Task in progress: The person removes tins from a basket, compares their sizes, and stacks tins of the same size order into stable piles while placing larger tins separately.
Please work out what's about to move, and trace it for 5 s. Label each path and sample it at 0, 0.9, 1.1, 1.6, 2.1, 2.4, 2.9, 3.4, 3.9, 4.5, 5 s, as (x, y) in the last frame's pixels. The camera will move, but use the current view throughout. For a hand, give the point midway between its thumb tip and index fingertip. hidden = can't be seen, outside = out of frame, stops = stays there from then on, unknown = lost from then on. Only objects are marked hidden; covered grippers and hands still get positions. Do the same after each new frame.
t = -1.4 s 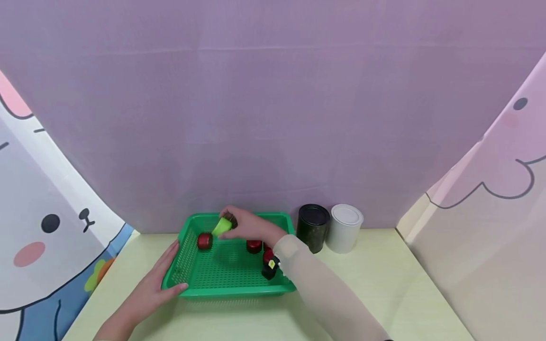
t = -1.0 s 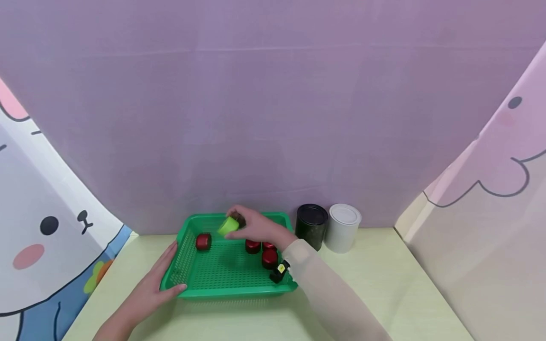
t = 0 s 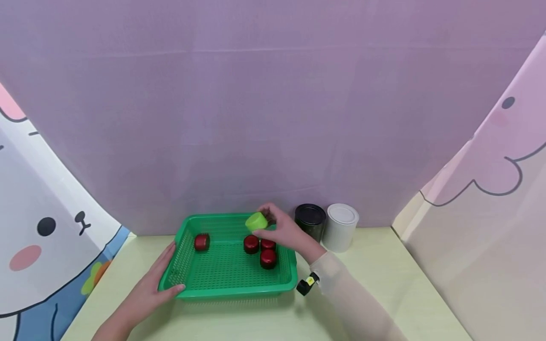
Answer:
small lime green tin: (257, 223) (290, 231) (297, 235) (307, 241) (312, 248) (312, 250) (311, 253) (312, 256) (312, 256) (312, 256) (310, 260)
right hand: (253, 224) (287, 231) (295, 235) (306, 242) (311, 250) (311, 252) (311, 255) (313, 258) (312, 258) (311, 256) (314, 248)

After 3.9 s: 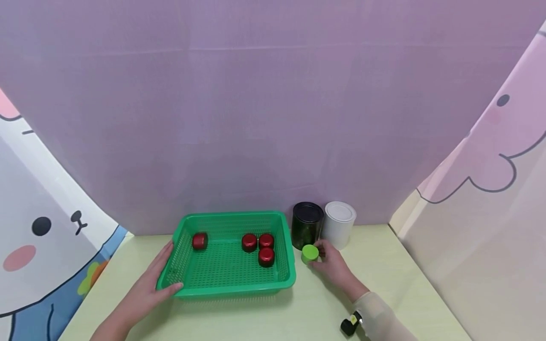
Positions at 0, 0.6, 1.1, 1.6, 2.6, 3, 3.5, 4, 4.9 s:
right hand: (310, 256) (309, 254) (312, 246) (304, 241) (267, 245) (262, 250) (260, 254) (262, 257) (258, 262)

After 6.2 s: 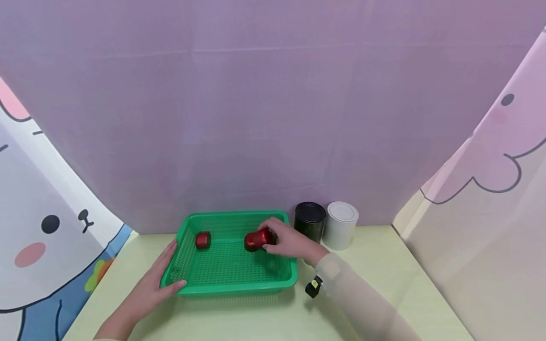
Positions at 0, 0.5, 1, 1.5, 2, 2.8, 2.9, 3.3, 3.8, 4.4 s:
small red tin: (262, 239) (271, 231) (283, 231) (296, 233) (311, 237) (316, 244) stops
right hand: (258, 240) (264, 231) (277, 231) (296, 235) (311, 241) (316, 248) (316, 249) (315, 251) stops

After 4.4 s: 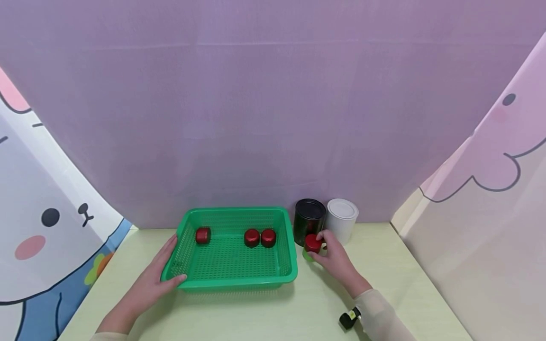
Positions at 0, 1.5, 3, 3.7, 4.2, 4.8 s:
right hand: (312, 248) (304, 236) (244, 227) (243, 234) (244, 237) (245, 241)

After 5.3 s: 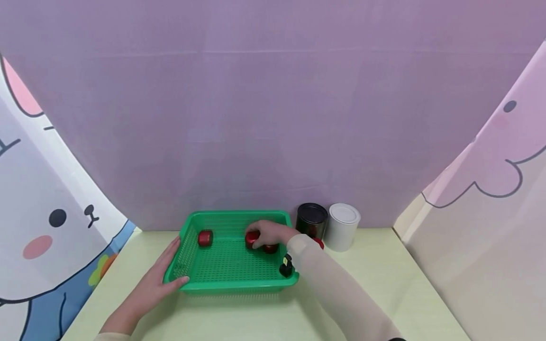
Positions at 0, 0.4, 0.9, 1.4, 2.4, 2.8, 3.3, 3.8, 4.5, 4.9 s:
small red tin: (253, 240) (255, 231) (256, 229) (258, 228) (273, 234) (283, 238) (295, 242) (304, 241) (314, 239) (320, 239)
right hand: (246, 239) (246, 230) (247, 229) (253, 228) (269, 236) (280, 240) (292, 242) (301, 241) (310, 239) (317, 239)

